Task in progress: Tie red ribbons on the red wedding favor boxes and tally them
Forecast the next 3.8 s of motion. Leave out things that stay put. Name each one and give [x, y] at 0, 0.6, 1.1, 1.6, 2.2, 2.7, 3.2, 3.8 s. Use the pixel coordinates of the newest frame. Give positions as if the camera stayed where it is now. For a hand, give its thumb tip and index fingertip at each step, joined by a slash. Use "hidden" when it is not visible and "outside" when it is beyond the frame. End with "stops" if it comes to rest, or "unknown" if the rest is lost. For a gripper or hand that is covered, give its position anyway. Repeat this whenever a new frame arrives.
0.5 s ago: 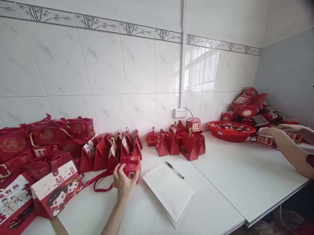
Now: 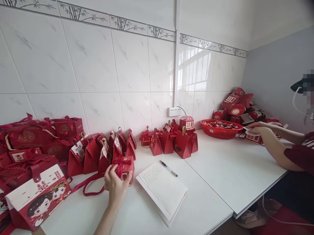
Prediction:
red favor box with ribbon bow: [124, 170] [123, 169] [124, 170] [125, 170] [142, 177] [144, 176] stops
white lined notebook: [162, 190] [162, 190] [162, 190] [172, 174] stops
black and clear pen: [168, 168] [168, 168] [168, 168] [178, 161] [183, 165] stops
left hand: [129, 170]/[118, 165] [129, 171]/[118, 165] [130, 171]/[119, 165] [131, 172]/[119, 165] [129, 169]/[129, 168] [133, 169]/[132, 168] [144, 178]/[144, 183] [144, 162]/[145, 165]

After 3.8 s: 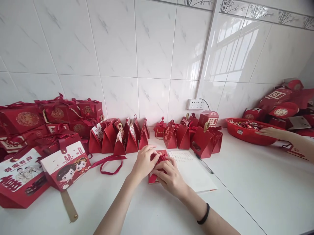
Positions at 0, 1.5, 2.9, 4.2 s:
red favor box with ribbon bow: [158, 166] [158, 169] [159, 172] [163, 172]
left hand: [158, 152]/[159, 155] [155, 159]/[157, 162] [157, 160]/[157, 163] [152, 158]/[150, 165]
right hand: [156, 170]/[150, 170] [153, 185]/[152, 185] [169, 172]/[181, 177] [168, 153]/[174, 163]

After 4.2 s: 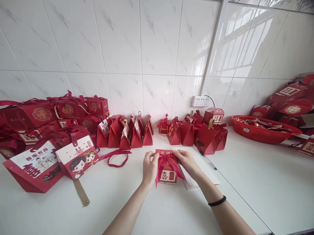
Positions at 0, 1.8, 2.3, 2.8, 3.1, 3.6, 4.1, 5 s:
left hand: [156, 153]/[155, 160] [159, 152]/[152, 160] [158, 155]/[154, 160] [157, 150]/[155, 161] [162, 154]/[162, 162] [162, 153]/[155, 162] [155, 150]/[151, 160] [161, 153]/[153, 161]
right hand: [172, 149]/[178, 159] [174, 153]/[172, 160] [175, 155]/[176, 162] [177, 159]/[189, 167] [177, 169]/[189, 172] [181, 173]/[191, 174] [182, 155]/[192, 162] [176, 172]/[173, 148]

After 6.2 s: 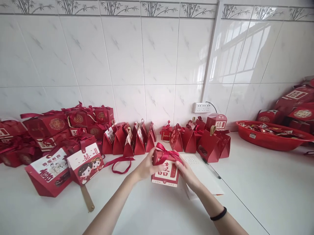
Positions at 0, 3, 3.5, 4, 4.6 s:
white lined notebook: [201, 176] [201, 176] [201, 176] [201, 176] [181, 200]
black and clear pen: [212, 169] hidden hidden [198, 165] [180, 165]
right hand: [177, 157]/[170, 150] [175, 168]/[176, 168] [207, 163]/[209, 161] [199, 160]/[195, 152] [174, 165]/[178, 168]

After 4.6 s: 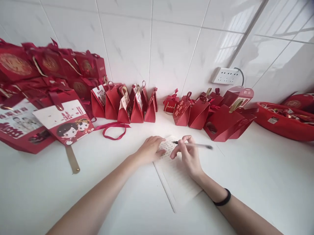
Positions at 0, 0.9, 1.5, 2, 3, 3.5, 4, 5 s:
white lined notebook: [177, 175] [179, 180] [178, 179] [179, 177] [187, 196] stops
black and clear pen: [192, 145] [192, 143] [192, 143] [198, 139] [200, 148] [191, 146] hidden hidden
red and white favor box with window: [20, 125] [20, 125] [20, 125] [20, 125] [20, 125] [21, 136] [29, 135] outside
left hand: [165, 151]/[167, 143] [163, 154]/[168, 146] [163, 154]/[168, 146] [163, 154]/[168, 148] [146, 154]/[151, 141] outside outside outside
right hand: [178, 141]/[181, 145] [172, 150]/[180, 155] [174, 152]/[181, 154] [179, 139]/[186, 146] [191, 139]/[190, 137] [189, 141]/[186, 135] unknown

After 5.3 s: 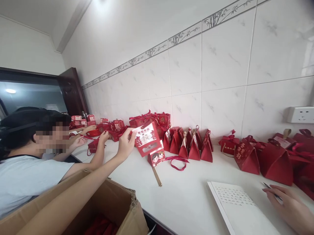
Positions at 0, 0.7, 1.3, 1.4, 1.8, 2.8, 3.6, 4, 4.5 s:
black and clear pen: [273, 192] [301, 211] [301, 211] [301, 211] [301, 211] [301, 211] [301, 211] [301, 211] hidden
red and white favor box with window: [147, 139] [235, 193] [237, 195] [237, 196] [239, 196] stops
left hand: [135, 131]/[136, 132] [230, 168]/[223, 172] [239, 168]/[236, 169] [239, 168]/[244, 175] [240, 172]/[251, 169] stops
right hand: [266, 192]/[265, 193] [252, 173]/[249, 175] [244, 167]/[247, 173] [248, 167]/[250, 175] [250, 172]/[250, 174] [248, 173]/[246, 174] [249, 172]/[250, 174] stops

